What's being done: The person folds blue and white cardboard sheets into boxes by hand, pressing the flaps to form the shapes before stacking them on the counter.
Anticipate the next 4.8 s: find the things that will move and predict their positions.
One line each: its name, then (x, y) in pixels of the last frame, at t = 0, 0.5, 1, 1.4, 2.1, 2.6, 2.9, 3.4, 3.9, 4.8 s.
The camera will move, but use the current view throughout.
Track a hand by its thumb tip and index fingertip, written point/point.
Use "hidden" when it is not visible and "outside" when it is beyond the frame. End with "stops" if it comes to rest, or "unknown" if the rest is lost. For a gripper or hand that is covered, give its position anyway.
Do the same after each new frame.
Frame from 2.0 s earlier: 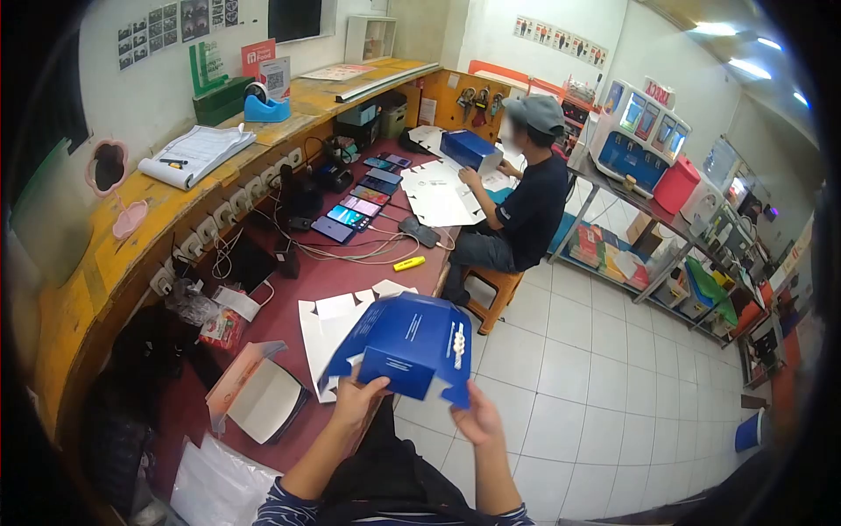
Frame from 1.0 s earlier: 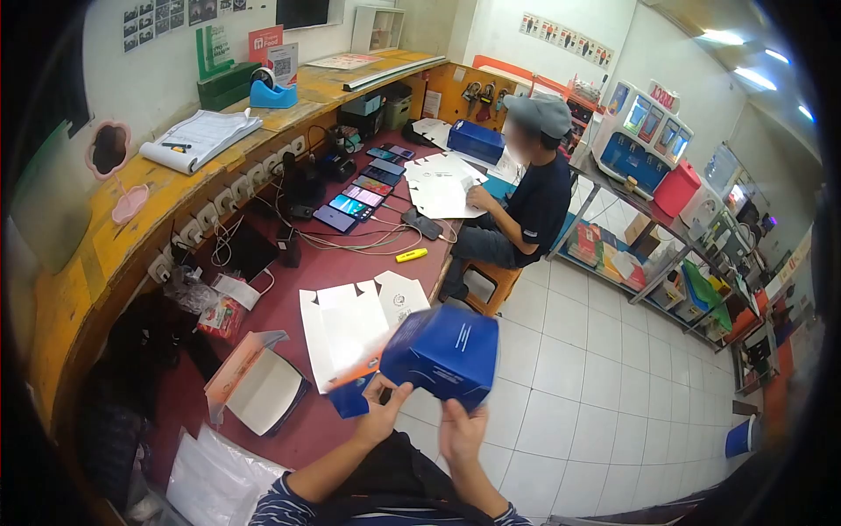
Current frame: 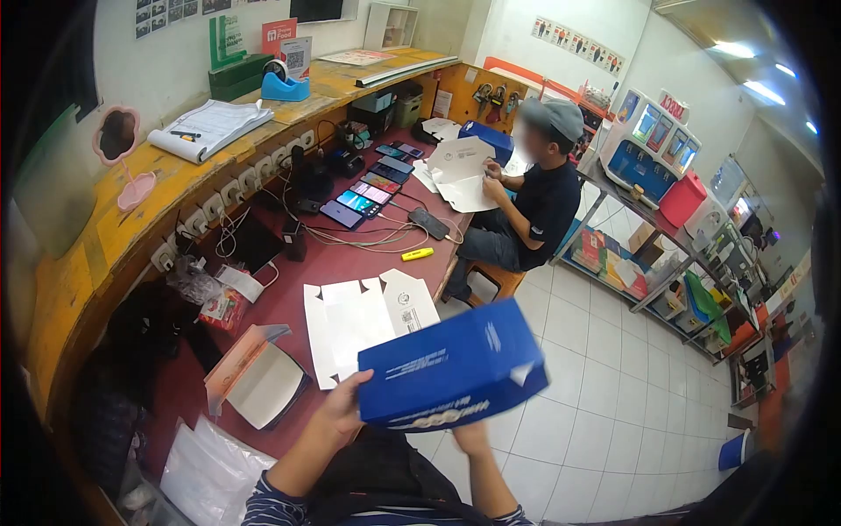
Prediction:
blue and orange cardboard box: (449, 368) (416, 337) (413, 340) (424, 358) (408, 369) (367, 392) (276, 382) (246, 376) (255, 381) (254, 377)
left hand: (367, 369)/(388, 369) (394, 402)/(415, 410) (408, 393)/(408, 387) (414, 393)/(411, 382) (385, 390)/(386, 391) (341, 418)/(322, 393) (265, 436)/(259, 420) (252, 437)/(252, 432) (258, 438)/(258, 434) (273, 423)/(243, 404)
right hand: (443, 418)/(453, 394) (454, 395)/(453, 381) (468, 391)/(455, 371) (447, 386)/(460, 385) (417, 399)/(431, 380) (332, 430)/(338, 415) (277, 439)/(285, 433) (249, 427)/(255, 422) (253, 422)/(258, 421) (269, 333)/(278, 336)

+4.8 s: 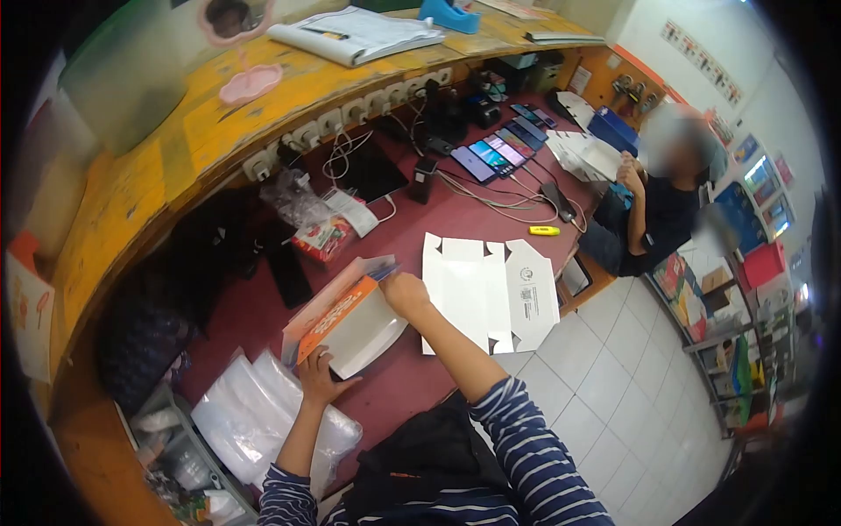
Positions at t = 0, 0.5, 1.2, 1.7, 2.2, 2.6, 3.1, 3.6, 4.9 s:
blue and orange cardboard box: (486, 292) (486, 292) (517, 305) (567, 353) (559, 349) (548, 327) (587, 351) (584, 353) (541, 391)
left hand: (359, 380)/(332, 356) (390, 378)/(368, 359) (497, 322)/(498, 320) (553, 381)/(554, 357) (554, 390)/(548, 356) (541, 385)/(531, 363) (523, 343)/(566, 351) (543, 382)/(545, 359) (496, 379)/(514, 387)
right hand: (385, 282)/(394, 286) (427, 290)/(425, 287) (501, 391)/(483, 396) (597, 399)/(608, 402) (584, 401)/(591, 407) (585, 396)/(587, 393) (588, 401)/(597, 388) (570, 416)/(583, 392) (572, 390)/(595, 378)

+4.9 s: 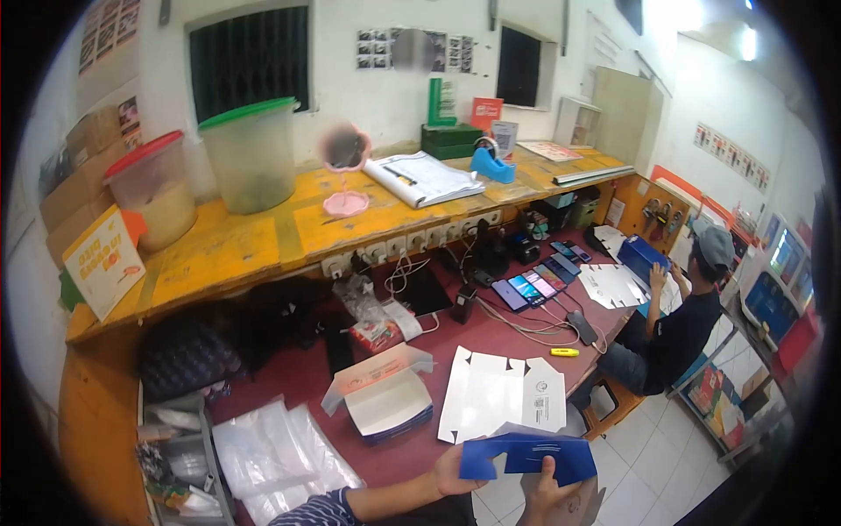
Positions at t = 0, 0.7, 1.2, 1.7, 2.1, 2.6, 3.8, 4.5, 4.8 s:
blue and orange cardboard box: (526, 460) (489, 395) (522, 401) (492, 420) (502, 432) (411, 395) (377, 388) (394, 402) (386, 400)
stack of nested cardboard boxes: (392, 414) (392, 414) (392, 414) (392, 414) (392, 414) (392, 414) (370, 408) (390, 415) (386, 414)
left hand: (484, 439)/(497, 445) (470, 436)/(469, 417) (474, 418)/(487, 418) (465, 423)/(465, 434) (474, 464)/(468, 463) (380, 447)/(376, 428) (357, 440)/(360, 435) (354, 434)/(352, 422) (376, 442)/(363, 422)
right hand: (550, 458)/(575, 453) (556, 443)/(550, 429) (539, 429)/(544, 419) (499, 432)/(505, 418) (499, 433)/(510, 421) (394, 445)/(400, 441) (362, 428)/(368, 427) (359, 424)/(366, 425) (398, 384)/(410, 373)

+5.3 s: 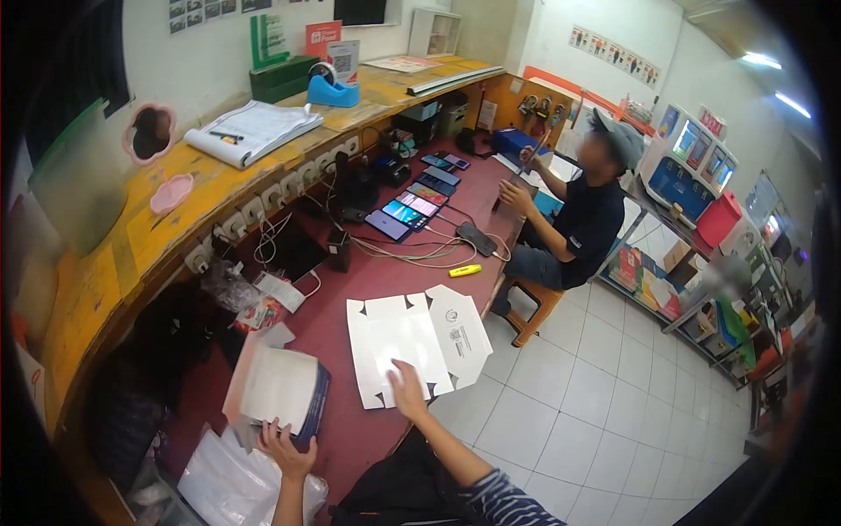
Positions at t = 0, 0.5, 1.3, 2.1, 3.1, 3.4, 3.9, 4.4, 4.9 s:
blue and orange cardboard box: (415, 345) (411, 345) (457, 390) (512, 390) (492, 364) (478, 387) (573, 394) (537, 416) (564, 390)
left hand: (316, 436)/(296, 427) (422, 400)/(411, 373) (446, 410)/(440, 391) (447, 423)/(451, 404) (422, 413)/(426, 402) (454, 433)/(453, 434) (498, 408)/(509, 411) (505, 388)/(515, 394) (490, 404)/(504, 417)
right hand: (389, 374)/(394, 360) (456, 436)/(448, 436) (511, 412)/(522, 409) (463, 448)/(472, 434) (472, 443)/(477, 434) (470, 445)/(474, 434) (518, 443)/(528, 429) (603, 424)/(583, 420) (561, 402)/(557, 396)

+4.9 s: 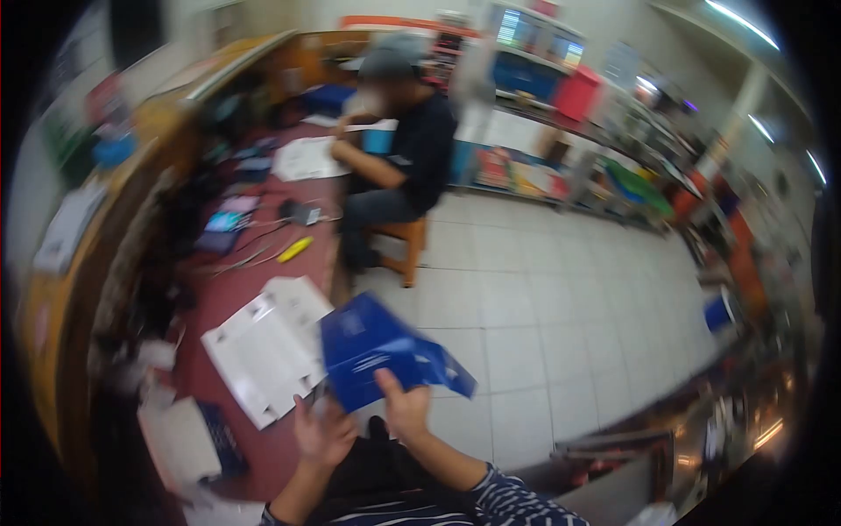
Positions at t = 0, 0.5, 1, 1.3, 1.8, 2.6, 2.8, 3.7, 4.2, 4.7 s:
blue and orange cardboard box: (381, 355) (233, 370) (238, 411) (235, 418) (199, 423) (173, 454) (176, 452) (187, 445) stops
blue and orange cardboard box: (269, 348) (269, 348) (269, 348) (269, 348) (269, 348) (269, 348) (269, 348) (269, 348) (287, 342) (298, 332)
stack of nested cardboard boxes: (205, 443) (205, 443) (205, 443) (205, 443) (205, 443) (197, 465) (199, 465) (204, 455) (204, 447) (204, 447)
left hand: (309, 397)/(326, 407) (265, 427)/(259, 422) (217, 426)/(224, 416) (240, 430)/(245, 427) (226, 463)/(212, 451) (223, 494)/(219, 490) (229, 498)/(224, 494) (231, 479)/(194, 478) (289, 400)/(269, 380) (259, 374)/(258, 374)
right hand: (378, 373)/(379, 363) (338, 392)/(332, 378) (265, 412)/(272, 394) (259, 436)/(266, 405) (244, 464)/(235, 455) (214, 487)/(216, 479) (216, 487)/(221, 482) (189, 414)/(183, 389) (321, 404)/(319, 403) (319, 415)/(312, 419)

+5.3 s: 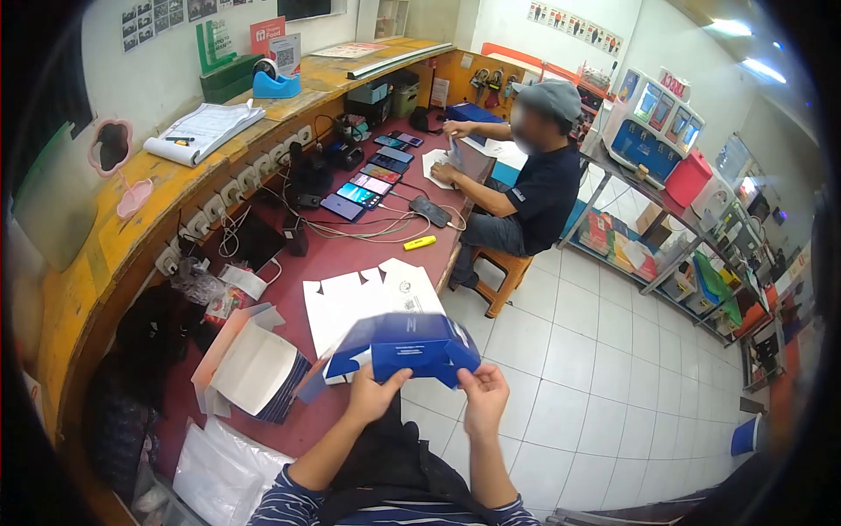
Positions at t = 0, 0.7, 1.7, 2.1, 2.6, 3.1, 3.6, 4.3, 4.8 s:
blue and orange cardboard box: (401, 350) (438, 342) (437, 391) (401, 381) (412, 357) (395, 345) (407, 358) (375, 375) (290, 370)
left hand: (407, 371)/(405, 364) (334, 356)/(404, 338) (367, 367)/(384, 363) (321, 356)/(344, 348) (404, 398)/(416, 388) (386, 380)/(380, 369) (352, 378)/(367, 371) (367, 389)/(369, 400) (276, 417)/(273, 401)
right hand: (460, 373)/(468, 372) (459, 389)/(469, 371) (483, 397)/(471, 380) (478, 387)/(466, 381) (436, 390)/(452, 371) (434, 381)/(444, 371) (422, 373)/(439, 357) (388, 384)/(398, 364) (301, 435)/(302, 420)

